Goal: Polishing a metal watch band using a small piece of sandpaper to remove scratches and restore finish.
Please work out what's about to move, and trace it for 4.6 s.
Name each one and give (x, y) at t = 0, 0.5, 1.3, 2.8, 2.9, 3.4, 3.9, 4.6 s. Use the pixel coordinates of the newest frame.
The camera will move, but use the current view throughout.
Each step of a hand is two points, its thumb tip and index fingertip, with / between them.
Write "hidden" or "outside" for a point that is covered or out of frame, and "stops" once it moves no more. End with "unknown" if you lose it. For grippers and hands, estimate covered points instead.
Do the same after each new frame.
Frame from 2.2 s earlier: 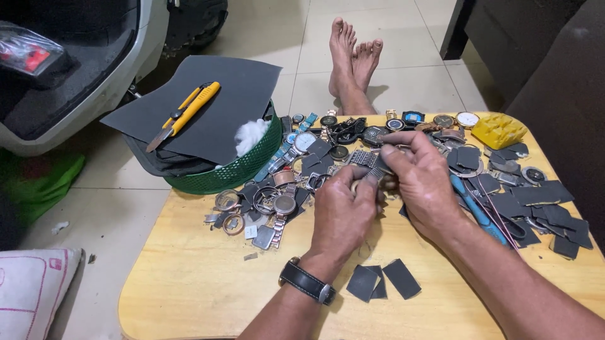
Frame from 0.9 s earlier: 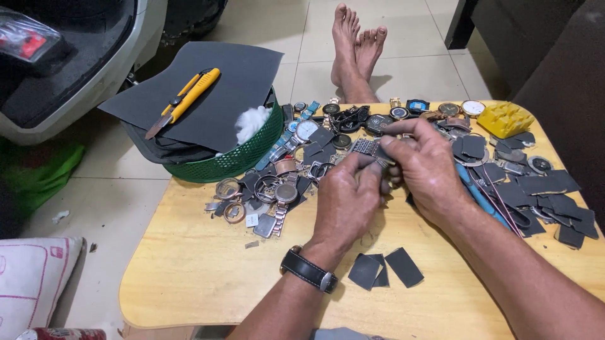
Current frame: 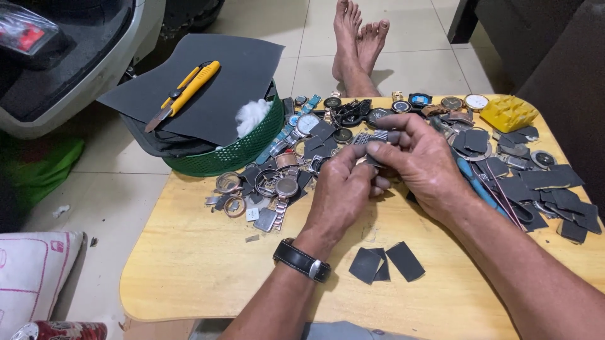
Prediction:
small dark sandpaper piece: (374, 160) (377, 152) (379, 144) (379, 151) (387, 141) (384, 145) (387, 135) (382, 150)
left hand: (365, 167)/(376, 154) (365, 163)/(372, 152) (369, 164)/(379, 155) (365, 152)/(378, 152) (371, 156)/(383, 156) (379, 161)/(392, 168) (374, 163)/(388, 167) (374, 163)/(387, 161)
right hand: (366, 144)/(379, 122) (375, 138)/(384, 124) (384, 134)/(392, 120) (372, 136)/(379, 119) (384, 127)/(388, 120) (382, 138)/(382, 123) stops

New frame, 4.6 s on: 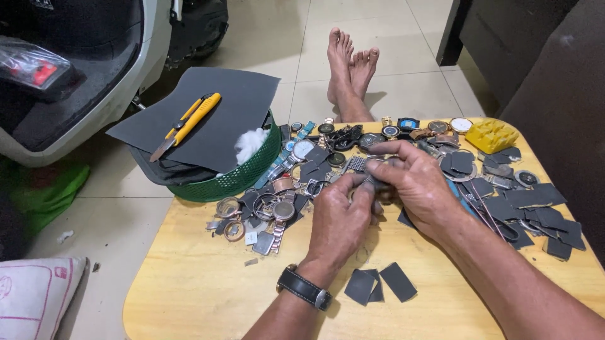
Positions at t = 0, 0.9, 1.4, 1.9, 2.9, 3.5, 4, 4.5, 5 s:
left hand: (366, 189)/(379, 186) (365, 191)/(377, 188) (366, 192)/(378, 188) (365, 189)/(377, 188) (351, 178)/(366, 174) (357, 183)/(370, 179) (365, 186)/(377, 182) (357, 185)/(371, 181) (368, 188)/(378, 186)
right hand: (370, 164)/(373, 149) (369, 163)/(378, 145) (380, 158)/(385, 149) (366, 164)/(374, 146) (359, 164)/(374, 143) (363, 163)/(379, 143) (382, 154)/(392, 143) (361, 164)/(378, 143) (383, 153)/(392, 143)

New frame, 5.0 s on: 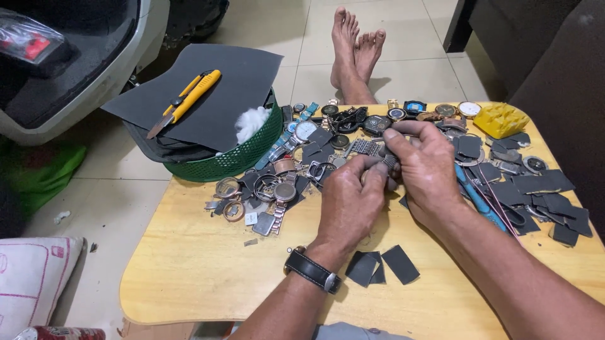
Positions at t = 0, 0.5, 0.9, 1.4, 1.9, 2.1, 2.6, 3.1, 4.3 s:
small dark sandpaper piece: (389, 153) (385, 147) (387, 150) (379, 162) (392, 154) (383, 162) (386, 160) (384, 151) (381, 166)
left hand: (375, 170)/(385, 168) (363, 164)/(375, 161) (366, 167)/(378, 156) (363, 166)/(375, 164) (372, 170)/(384, 170) (371, 169)/(384, 169) (370, 170)/(383, 171) (372, 171)/(384, 164) (374, 175)/(382, 163)
right hand: (391, 134)/(400, 124) (387, 130)/(386, 125) (384, 135)/(386, 132) (377, 148)/(386, 134) (392, 138)/(402, 129) (379, 146)/(393, 129) (385, 142)/(396, 128) (373, 151)/(389, 125) (369, 156)/(383, 130)

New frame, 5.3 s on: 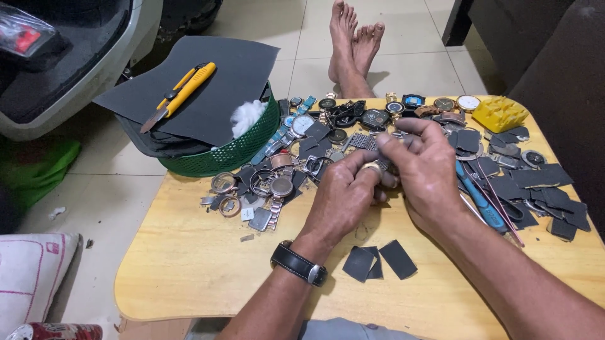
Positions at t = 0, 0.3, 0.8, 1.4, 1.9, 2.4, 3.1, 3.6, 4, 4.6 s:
left hand: (371, 174)/(389, 164) (379, 172)/(389, 167) (375, 170)/(388, 167) (366, 166)/(384, 169) (371, 172)/(387, 165) (361, 164)/(379, 162) (368, 169)/(379, 153) (366, 170)/(375, 156) (364, 164)/(371, 153) (364, 168)/(357, 141)
right hand: (383, 136)/(399, 124) (391, 134)/(402, 123) (385, 136)/(401, 119) (366, 145)/(390, 121) (393, 132)/(405, 117) (369, 144)/(381, 120) (383, 136)/(395, 129) (384, 136)/(401, 124) (380, 133)/(382, 130) (373, 138)/(384, 124)

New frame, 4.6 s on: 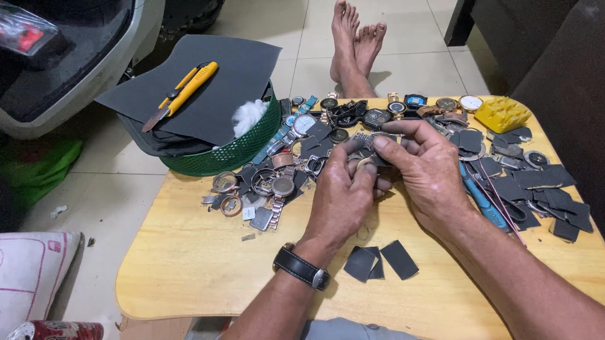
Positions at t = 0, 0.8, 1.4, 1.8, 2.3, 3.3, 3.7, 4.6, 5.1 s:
left hand: (365, 168)/(358, 141) (376, 175)/(389, 165) (371, 175)/(387, 167) (368, 171)/(381, 168) (368, 170)/(383, 162) (373, 162)/(384, 161) (378, 166)/(387, 167) (372, 163)/(383, 166) (371, 167)/(383, 168)
right hand: (374, 138)/(385, 124) (374, 141)/(393, 120) (378, 143)/(396, 122) (370, 147)/(392, 123) (366, 145)/(383, 125) (382, 138)/(397, 121) (384, 135)/(399, 121) (377, 138)/(392, 121) (383, 135)/(393, 124)

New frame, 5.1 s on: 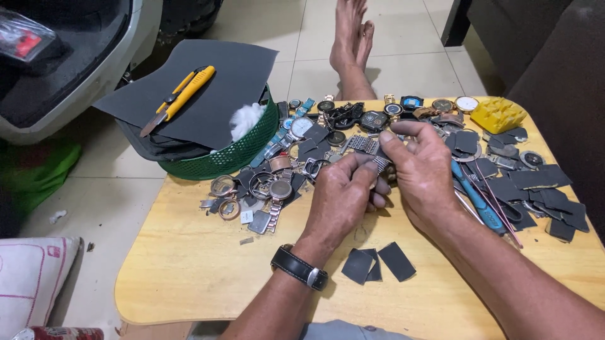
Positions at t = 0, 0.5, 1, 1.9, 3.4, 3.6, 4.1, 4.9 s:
small dark sandpaper piece: (384, 150) (389, 141) (379, 159) (378, 157) (391, 149) (381, 160) (389, 151) (374, 161)
left hand: (371, 167)/(383, 169) (365, 166)/(379, 167) (365, 166)/(381, 164) (369, 165)/(379, 158) (378, 172)/(386, 170) (373, 171)/(382, 169) (373, 168)/(383, 168) (358, 160)/(374, 161)
right hand: (384, 136)/(393, 125) (378, 143)/(393, 126) (377, 141)/(381, 131) (381, 142)/(392, 124) (393, 136)/(403, 128) (374, 144)/(391, 127) (388, 136)/(403, 126) (370, 145)/(390, 123)

